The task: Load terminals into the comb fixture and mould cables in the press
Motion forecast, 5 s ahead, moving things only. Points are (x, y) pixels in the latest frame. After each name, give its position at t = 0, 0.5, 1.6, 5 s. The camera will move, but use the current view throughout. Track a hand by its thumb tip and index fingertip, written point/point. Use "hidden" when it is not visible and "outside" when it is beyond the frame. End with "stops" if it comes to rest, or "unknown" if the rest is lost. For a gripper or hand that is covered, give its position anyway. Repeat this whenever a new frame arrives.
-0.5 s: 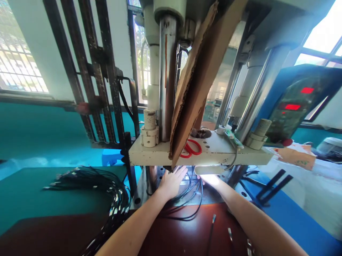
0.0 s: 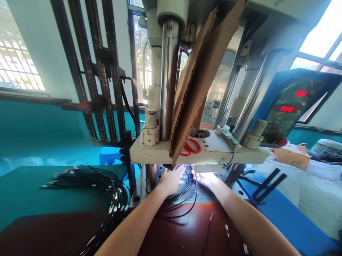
bunch of black cables with terminals: (183, 196) (187, 186) (189, 187) (193, 207)
left hand: (176, 179)/(186, 167) (197, 199)/(192, 202) (190, 190)/(185, 198) (208, 180)/(207, 176)

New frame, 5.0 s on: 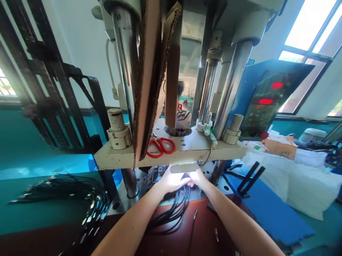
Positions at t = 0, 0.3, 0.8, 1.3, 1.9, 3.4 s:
bunch of black cables with terminals: (176, 208) (177, 207) (178, 206) (178, 204) (180, 188) (175, 206)
left hand: (191, 179)/(191, 175) (188, 178)/(190, 167) (189, 177)/(190, 166) (183, 176)/(183, 167) (194, 201)/(191, 191) (171, 167)/(172, 168)
right hand: (185, 170)/(183, 175) (188, 166)/(185, 169) (188, 167)/(184, 167) (199, 170)/(191, 163) (195, 172)/(190, 171) (184, 173)/(182, 173)

